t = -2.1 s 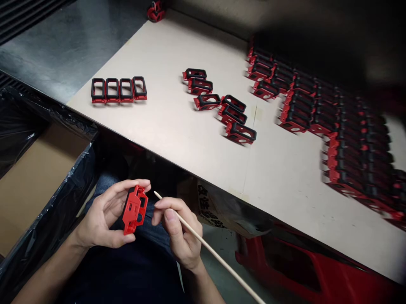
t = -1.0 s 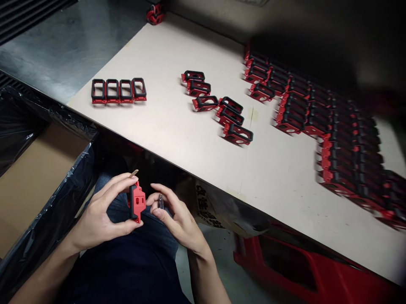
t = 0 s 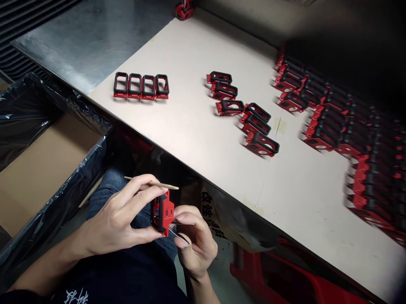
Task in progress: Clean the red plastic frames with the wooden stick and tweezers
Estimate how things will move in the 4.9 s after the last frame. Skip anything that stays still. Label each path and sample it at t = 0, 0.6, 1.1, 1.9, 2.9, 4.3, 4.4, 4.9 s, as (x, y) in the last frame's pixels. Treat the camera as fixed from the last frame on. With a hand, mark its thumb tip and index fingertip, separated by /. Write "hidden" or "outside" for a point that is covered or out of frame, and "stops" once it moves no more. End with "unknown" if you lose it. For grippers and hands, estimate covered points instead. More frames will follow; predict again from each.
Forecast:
red and black plastic frame: (163, 212) (162, 213) (163, 211) (173, 221) (172, 222) (177, 228) stops
wooden stick: (152, 182) (152, 183) (154, 184) (168, 190) (167, 189) (174, 195) stops
small metal tweezers: (178, 231) (178, 228) (188, 203) (190, 227) (190, 225) (199, 229) (198, 231) (198, 235)
left hand: (160, 218)/(170, 192) (161, 220)/(169, 194) (156, 215)/(171, 193) (166, 225)/(183, 204) (164, 226)/(182, 206) (171, 233)/(189, 210) (172, 234)/(191, 212) (171, 233)/(192, 213)
right hand: (178, 238)/(171, 218) (178, 231)/(170, 218) (188, 203)/(192, 195) (187, 227)/(191, 218) (186, 223)/(190, 217) (193, 231)/(203, 224) (193, 234)/(202, 226) (190, 234)/(198, 227)

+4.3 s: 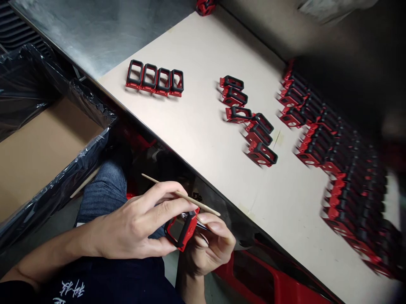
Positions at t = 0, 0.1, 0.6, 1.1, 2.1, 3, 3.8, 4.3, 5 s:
right hand: (195, 232)/(206, 225) (195, 234)/(205, 228) (192, 235)/(201, 229) (193, 233)/(201, 229) (193, 228)/(197, 224) (199, 235)/(209, 232) (196, 232)/(204, 227) (195, 230)/(202, 228) (196, 233)/(205, 230)

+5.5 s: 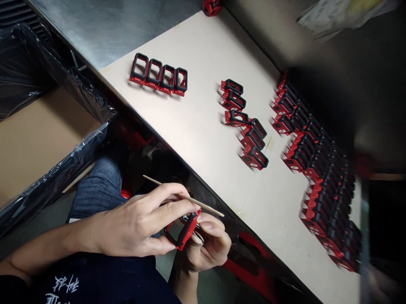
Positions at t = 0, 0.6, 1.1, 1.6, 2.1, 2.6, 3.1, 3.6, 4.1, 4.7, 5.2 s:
red and black plastic frame: (183, 229) (183, 227) (182, 226) (183, 227) (185, 230) (181, 224) (176, 223) (174, 218) (171, 212) (170, 212) (166, 210)
wooden stick: (184, 196) (182, 194) (181, 193) (182, 192) (186, 196) (183, 191) (185, 183) (183, 182) (181, 180) (179, 180) (175, 179)
small metal tweezers: (199, 232) (198, 232) (198, 230) (206, 218) (211, 230) (218, 248) (228, 275) (225, 263) (209, 258) (217, 267) (210, 255)
left hand: (175, 230)/(200, 215) (173, 231)/(196, 211) (173, 229)/(196, 209) (172, 231)/(197, 208) (172, 236)/(206, 215) (167, 237)/(203, 203) (165, 263)/(193, 198) (165, 252)/(190, 193) (166, 246)/(185, 189) (166, 244)/(185, 190) (160, 241)/(182, 190)
right hand: (192, 230)/(200, 225) (192, 227)/(198, 223) (193, 226)/(197, 223) (211, 223)/(207, 216) (173, 214)/(170, 206) (199, 202)/(190, 204) (197, 237)/(186, 221) (209, 245)/(190, 247) (192, 245)/(171, 243) (202, 246)/(182, 249) (193, 233)/(167, 231)

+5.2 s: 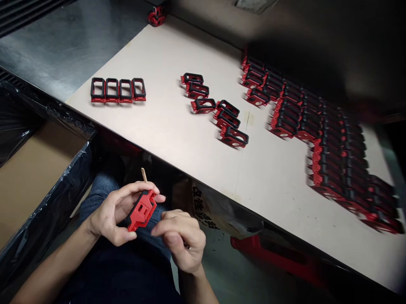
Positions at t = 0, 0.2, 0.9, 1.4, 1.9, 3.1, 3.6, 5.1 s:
red and black plastic frame: (141, 210) (140, 208) (147, 218) (148, 216) (149, 211) (141, 200) (144, 205) hidden
wooden stick: (145, 180) (143, 180) (147, 188) (148, 185) (157, 184) (185, 236) (191, 206) (169, 210)
left hand: (140, 243)/(153, 188) (138, 240)/(149, 187) (139, 247)/(155, 196) (142, 237)/(156, 193) (143, 232)/(156, 188) (144, 216)/(143, 179) (138, 220)/(149, 182) unknown
right hand: (166, 227)/(148, 232) (160, 201)/(153, 200) (173, 231)/(160, 197) (162, 196)/(156, 190) (151, 193)/(148, 203) (147, 207)/(138, 200) (154, 206)/(143, 212) (135, 205)/(144, 209)

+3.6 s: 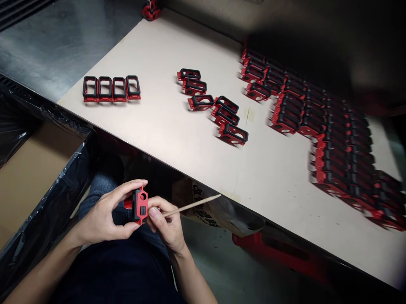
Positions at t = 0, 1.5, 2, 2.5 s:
red and black plastic frame: (140, 206) hidden hidden (155, 203)
wooden stick: (188, 207) (166, 211) (180, 218) (197, 227)
right hand: (149, 207)/(139, 213) (131, 207)/(141, 210) unknown

